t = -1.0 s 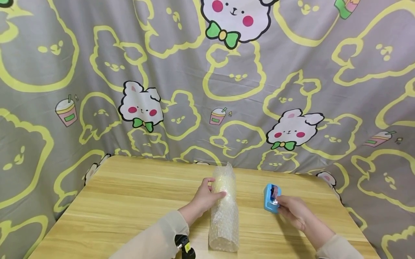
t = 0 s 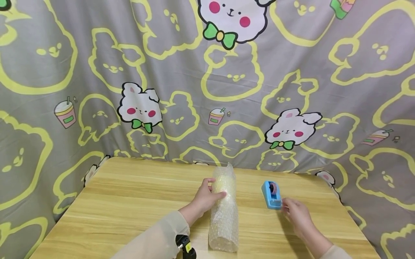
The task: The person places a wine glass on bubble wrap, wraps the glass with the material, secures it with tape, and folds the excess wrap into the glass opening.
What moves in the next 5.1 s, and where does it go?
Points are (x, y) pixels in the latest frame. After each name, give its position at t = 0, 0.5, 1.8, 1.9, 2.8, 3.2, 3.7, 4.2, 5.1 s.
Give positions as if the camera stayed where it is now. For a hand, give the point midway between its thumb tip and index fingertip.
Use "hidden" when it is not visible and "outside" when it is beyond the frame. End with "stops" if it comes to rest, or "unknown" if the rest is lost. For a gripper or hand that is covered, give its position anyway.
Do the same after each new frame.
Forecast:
piece of clear tape: hidden hidden (277, 205) (277, 205) (266, 190) (257, 188) (245, 186) (234, 184) (228, 186)
right hand: (283, 203) (281, 211) (278, 211) (278, 211) (266, 196) (257, 190) (247, 187) (236, 187) (230, 190)

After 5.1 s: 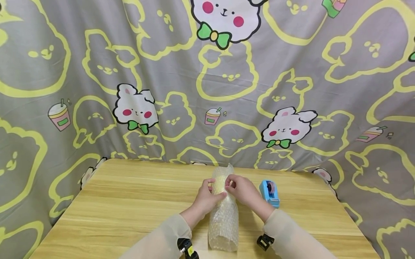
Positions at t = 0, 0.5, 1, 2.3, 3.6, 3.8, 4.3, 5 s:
left hand: (221, 188) (220, 188) (220, 188) (220, 188) (219, 182) (218, 182) (217, 182) (214, 183)

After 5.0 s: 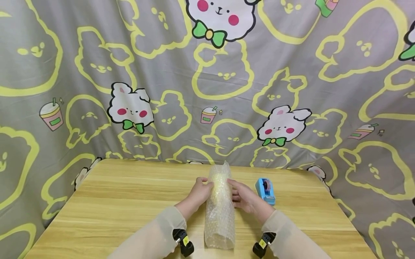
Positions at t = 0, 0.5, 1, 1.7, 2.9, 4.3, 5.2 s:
bubble-wrapped yellow wine glass: (220, 206) (220, 204) (220, 197) (221, 193) (222, 187) (220, 187) (221, 193)
left hand: (210, 182) (213, 179) (214, 171) (213, 169) (217, 163) stops
right hand: (228, 184) (226, 184) (229, 174) (230, 171) (233, 160) (231, 164) (227, 168)

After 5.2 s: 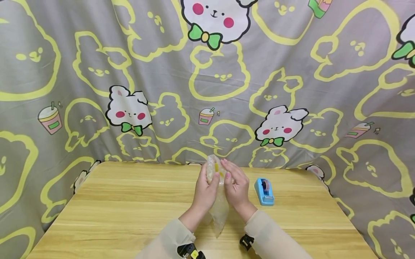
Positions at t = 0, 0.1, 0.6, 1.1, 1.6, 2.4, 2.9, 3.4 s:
left hand: (217, 166) (217, 166) (217, 166) (220, 169) (224, 175) (226, 184) (226, 180) (221, 184)
right hand: (224, 168) (224, 169) (225, 168) (228, 165) (231, 165) (231, 166) (232, 167) (228, 182)

